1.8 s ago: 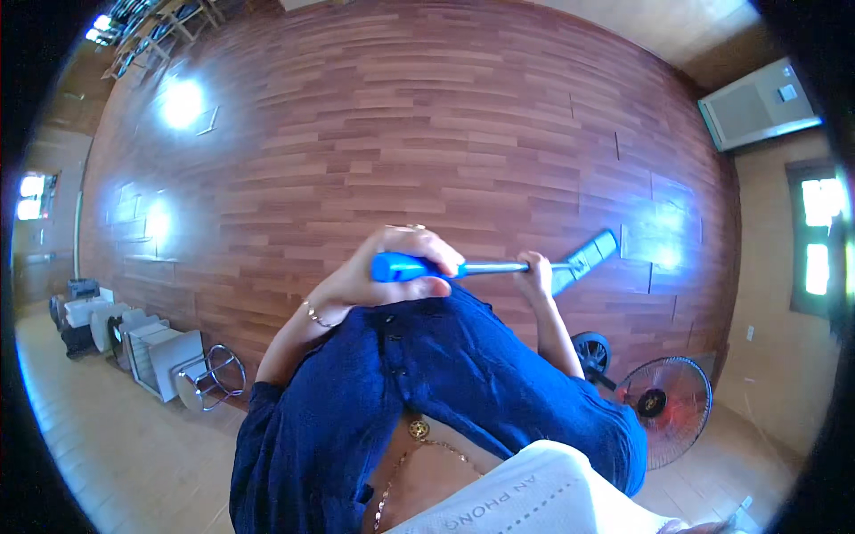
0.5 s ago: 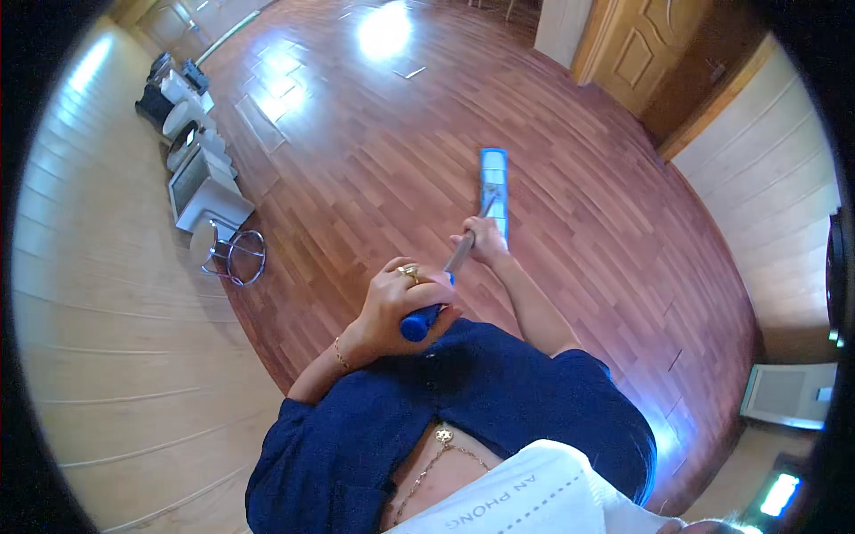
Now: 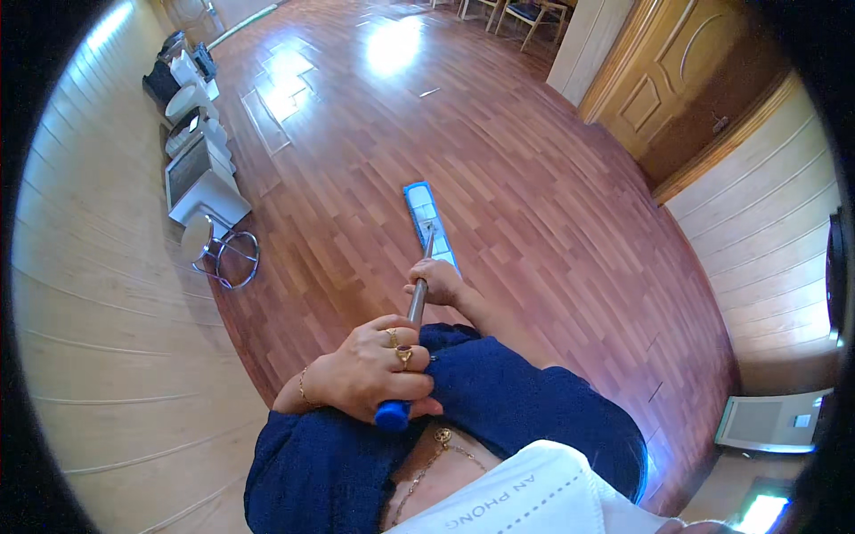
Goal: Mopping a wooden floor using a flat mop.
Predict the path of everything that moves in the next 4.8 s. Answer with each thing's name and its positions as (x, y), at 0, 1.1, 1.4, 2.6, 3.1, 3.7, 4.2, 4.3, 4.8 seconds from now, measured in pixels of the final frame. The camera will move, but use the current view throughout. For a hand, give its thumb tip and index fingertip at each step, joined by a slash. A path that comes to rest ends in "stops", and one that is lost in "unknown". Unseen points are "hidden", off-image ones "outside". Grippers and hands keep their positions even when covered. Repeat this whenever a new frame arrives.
blue flat mop with metal pole: (419, 294) (507, 219) (490, 190) (453, 135) (389, 144) (346, 169) (418, 166) (428, 132) (489, 127)
left hand: (438, 412)/(414, 392) (494, 239)/(495, 225) (512, 220)/(506, 206) (487, 178)/(480, 175) (423, 165)/(418, 165) (383, 188)/(379, 185) (422, 193)/(422, 190) (447, 184)/(456, 169) (285, 92)/(308, 27)
right hand: (406, 291)/(419, 285) (498, 228)/(504, 226) (471, 208)/(472, 194) (492, 165)/(494, 166) (435, 167)/(435, 160) (431, 158)/(429, 158) (500, 151)/(496, 150) (526, 157)/(521, 155) (573, 187)/(573, 187)

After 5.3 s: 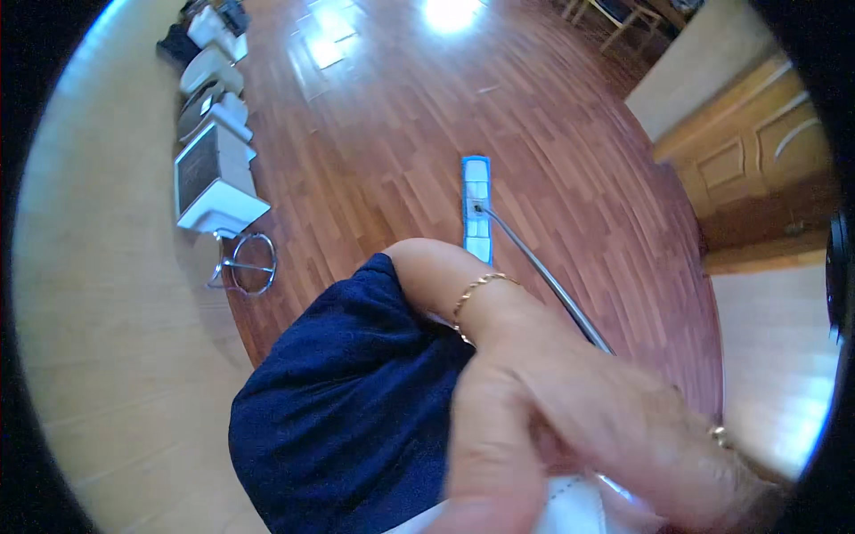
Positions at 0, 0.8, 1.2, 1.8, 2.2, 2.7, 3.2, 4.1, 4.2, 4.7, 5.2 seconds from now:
blue flat mop with metal pole: (545, 275) (540, 270) (534, 267) (478, 236) (414, 236) (532, 250) (598, 365) (603, 421) (608, 418) (650, 365) (634, 302)
left hand: outside (559, 476)/(673, 518) (517, 484)/(661, 527) (497, 431)/(543, 366) (298, 338)/(269, 311) (456, 260)/(456, 231) (576, 361)/(587, 353) (634, 400)/(638, 393) (641, 397)/(645, 390) (664, 365)/(669, 357) (651, 380)/(654, 373)
right hand: (639, 438)/(642, 426) (641, 434)/(648, 415) (663, 445)/(655, 407) (455, 278)/(463, 271) (394, 239)/(414, 242) (513, 239)/(520, 250) (582, 347)/(581, 360) (579, 418)/(573, 429) (583, 415)/(579, 426) (622, 357)/(625, 365) (591, 284)/(601, 289)

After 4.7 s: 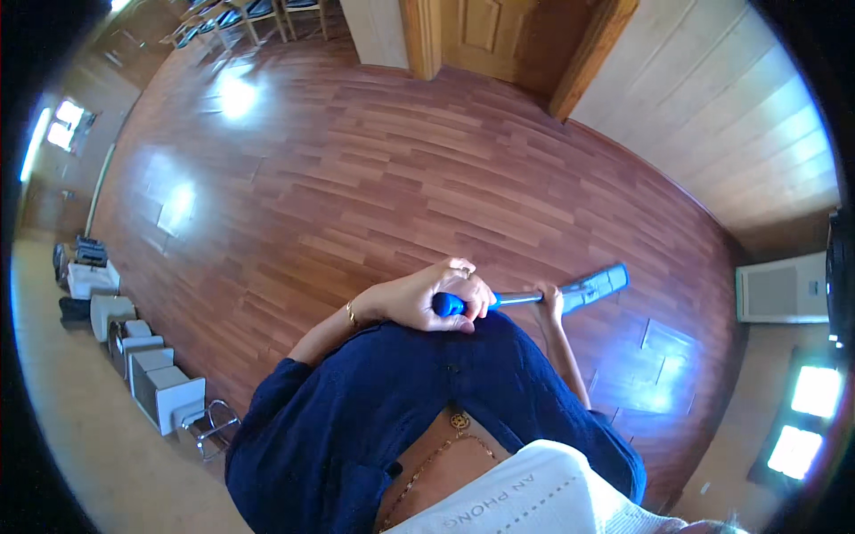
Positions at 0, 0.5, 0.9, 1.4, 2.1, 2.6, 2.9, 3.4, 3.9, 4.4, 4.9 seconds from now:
blue flat mop with metal pole: (528, 296) (409, 283) (344, 353) (391, 308) (567, 238) (559, 235) (503, 218) (421, 185) (378, 152) (318, 207) (341, 329)
left hand: (469, 333)/(467, 322) (384, 404)/(370, 402) (421, 492)/(375, 481) (426, 460)/(392, 438) (556, 280)/(554, 271) (533, 246)/(524, 240) (467, 249)/(464, 244) (406, 227)/(395, 229) (388, 166)/(377, 167) (350, 217)/(344, 217) (433, 365)/(422, 372)
right hand: (523, 290)/(535, 294) (404, 275)/(422, 267) (351, 349)/(350, 345) (396, 297)/(393, 297) (567, 221)/(570, 226) (553, 236)/(560, 237) (502, 224)/(513, 223) (420, 187)/(426, 180) (384, 154)/(382, 152) (322, 210)/(323, 212) (365, 342)/(355, 337)

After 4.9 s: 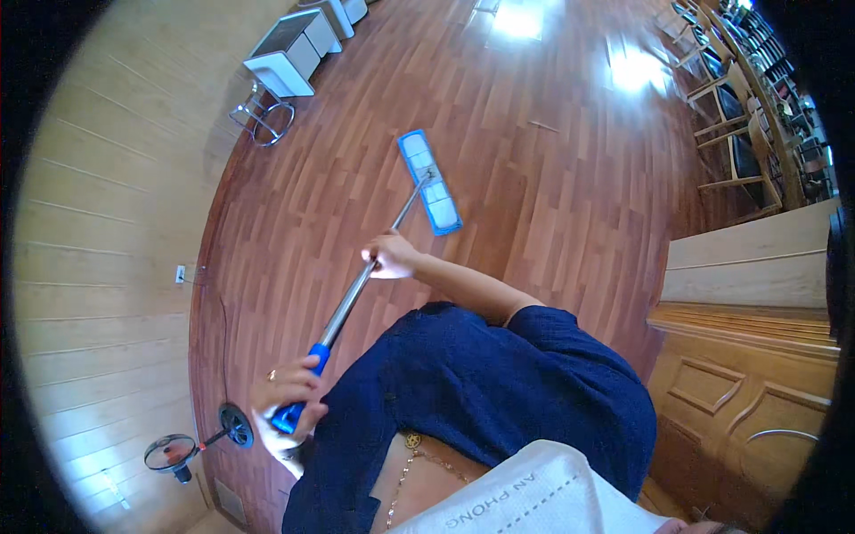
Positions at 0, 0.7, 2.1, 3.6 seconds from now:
blue flat mop with metal pole: (366, 272) (442, 268) (411, 334) (474, 478)
left hand: (321, 405)/(314, 397) (323, 357)/(316, 340) (263, 342)/(258, 324) (443, 481)/(449, 475)
right hand: (369, 275)/(372, 265) (450, 268)/(455, 262) (423, 326)/(431, 319) (484, 461)/(479, 463)

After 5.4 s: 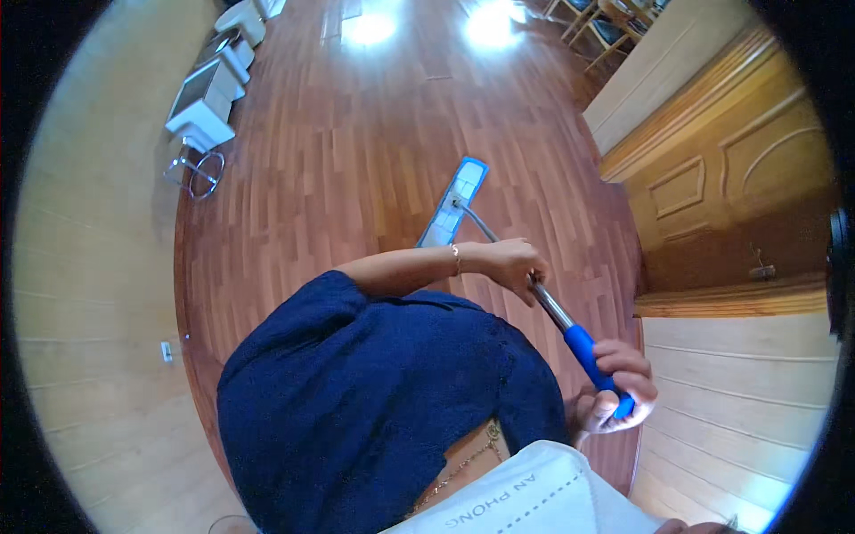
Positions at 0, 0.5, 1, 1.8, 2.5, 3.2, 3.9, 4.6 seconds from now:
blue flat mop with metal pole: (540, 290) (506, 277) (360, 261) (439, 230) (536, 231) (458, 163) (335, 160) (347, 190)
left hand: (529, 304)/(531, 285) (503, 279)/(497, 275) (371, 253)/(358, 261) (448, 241)/(439, 240) (542, 294)/(543, 287) (462, 178)/(463, 175) (342, 171)/(343, 172) (362, 210)/(358, 210)
right hand: (595, 409)/(626, 371) (607, 406)/(613, 383) (437, 302)/(430, 284) (542, 307)/(550, 275) (562, 388)/(570, 385) (463, 205)/(466, 193) (369, 180)/(363, 176) (418, 209)/(404, 204)

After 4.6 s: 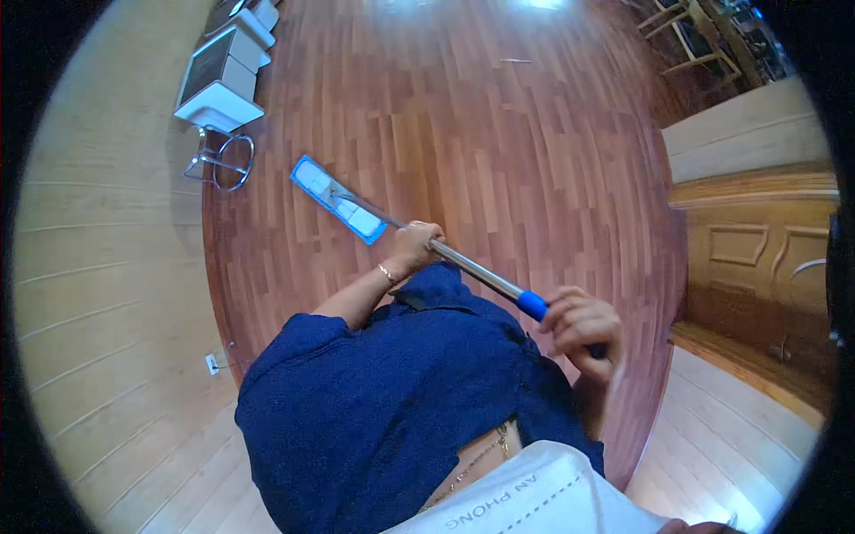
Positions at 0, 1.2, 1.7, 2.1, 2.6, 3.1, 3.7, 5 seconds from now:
blue flat mop with metal pole: (445, 251) (537, 451) (433, 370) (332, 333) (303, 381) (314, 425) (314, 426) (315, 343)
left hand: (441, 243)/(435, 241) (533, 424)/(533, 418) (448, 332)/(446, 329) (357, 295)/(352, 297) (321, 337)/(321, 345) (329, 393)/(331, 400) (335, 384)/(335, 392) (346, 287)/(336, 286)
right hand: (566, 357)/(555, 354) outside outside/(497, 511) (381, 446)/(377, 431) (354, 449)/(343, 442) (333, 454)/(329, 447) (347, 493)/(340, 483) (336, 464)/(339, 466)

